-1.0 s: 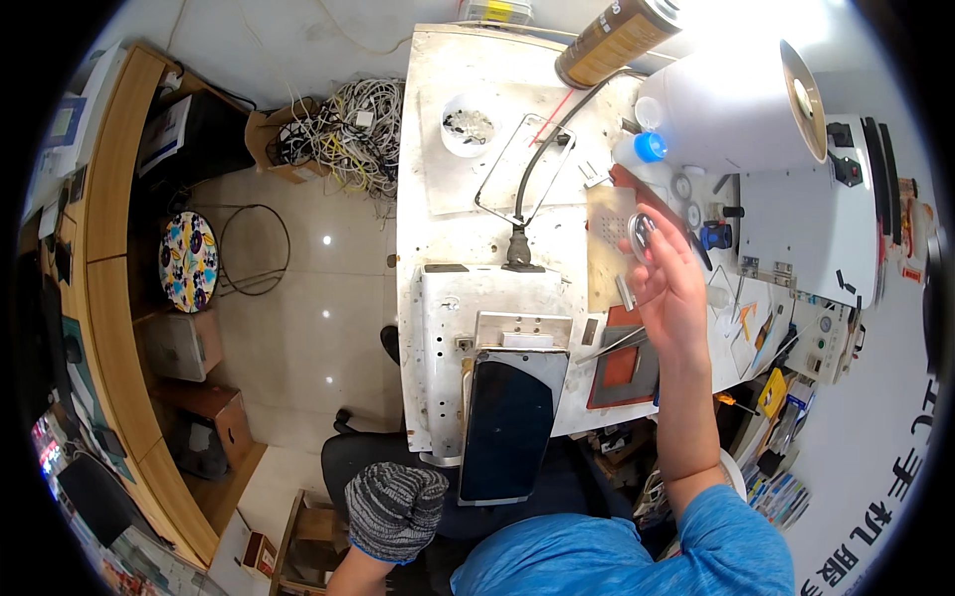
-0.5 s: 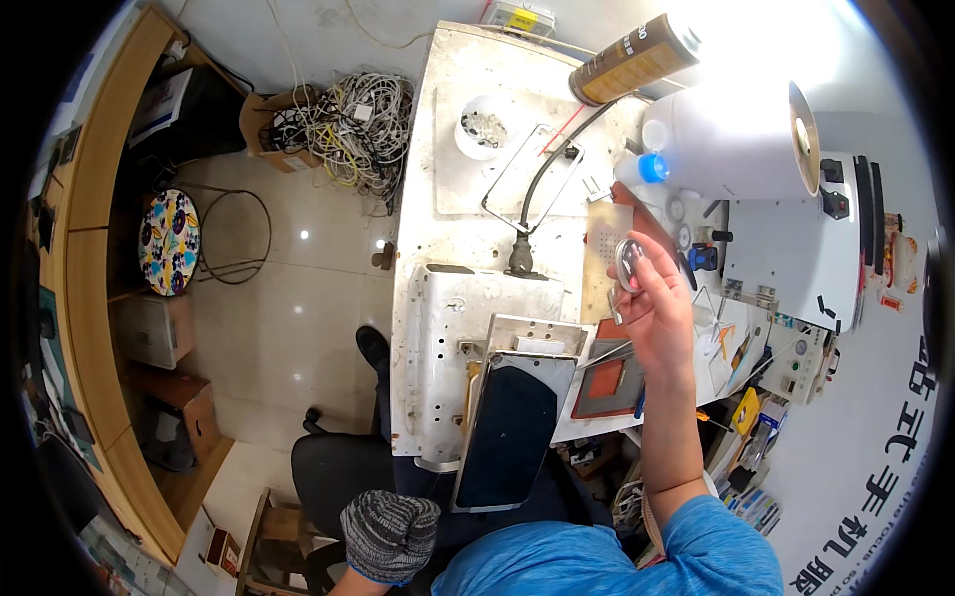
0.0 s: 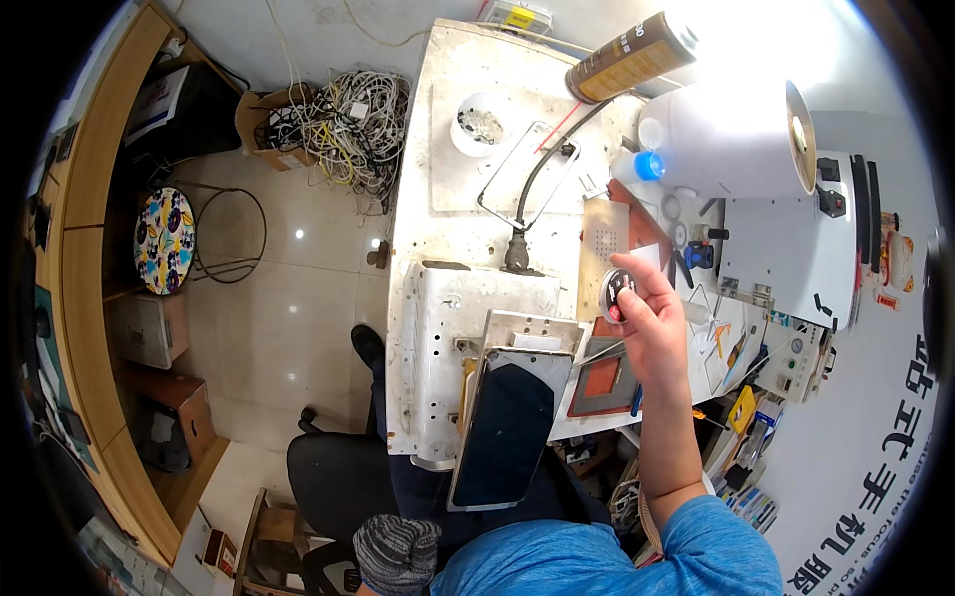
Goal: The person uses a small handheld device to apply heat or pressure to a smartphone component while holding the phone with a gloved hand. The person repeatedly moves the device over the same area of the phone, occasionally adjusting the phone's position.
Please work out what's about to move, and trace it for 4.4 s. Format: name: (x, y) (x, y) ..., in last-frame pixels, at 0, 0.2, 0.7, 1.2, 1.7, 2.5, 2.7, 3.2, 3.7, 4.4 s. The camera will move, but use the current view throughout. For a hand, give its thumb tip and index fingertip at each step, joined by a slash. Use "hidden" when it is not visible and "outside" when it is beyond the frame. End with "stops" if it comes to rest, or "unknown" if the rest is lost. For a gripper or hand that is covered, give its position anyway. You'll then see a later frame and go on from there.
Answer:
small round wire spool with black and red label: (616, 295) (610, 307) (605, 312) (605, 316) (606, 318) (600, 341) (600, 346) (599, 346) (598, 354) (601, 356)
left hand: (426, 531)/(426, 534) (426, 539)/(427, 543) (414, 546)/(419, 550) (352, 516)/(352, 517) (221, 374)/(212, 371) (218, 240)/(212, 221) (218, 230)/(213, 210) (220, 198)/(214, 184) (208, 200)/(211, 190) (205, 188)/(210, 183)
right hand: (623, 295)/(616, 259) (615, 305)/(608, 268) (610, 304)/(601, 270) (612, 310)/(605, 279) (612, 313)/(607, 284) (602, 342)/(600, 307) (603, 348)/(601, 309) (602, 353)/(598, 313) (598, 363)/(596, 318) (601, 367)/(598, 323)

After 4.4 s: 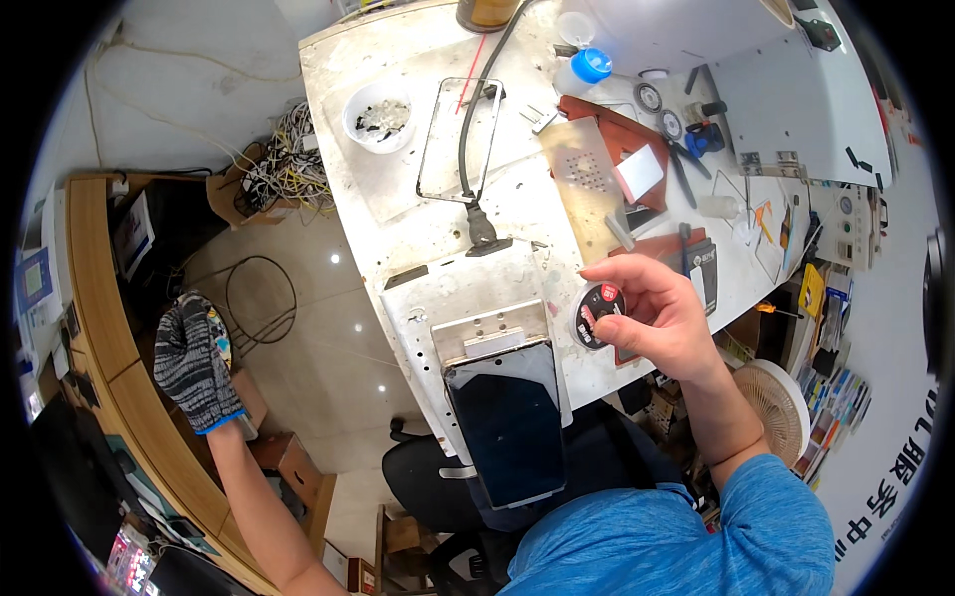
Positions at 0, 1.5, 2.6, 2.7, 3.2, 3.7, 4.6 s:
small round wire spool with black and red label: (600, 316) (605, 303) (607, 295) (603, 291) (597, 309) (597, 328) (600, 328)
left hand: (188, 307)/(191, 299) (337, 403)/(338, 416) (268, 373)/(281, 370) (234, 364)/(248, 347) (351, 338)/(328, 295) (342, 325)/(324, 345) (326, 338)/(309, 356)
right hand: (602, 330)/(587, 277) (608, 315)/(603, 262) (608, 303)/(600, 258) (603, 302)/(596, 258) (595, 317)/(589, 274) (594, 340)/(584, 290) (597, 342)/(585, 292)

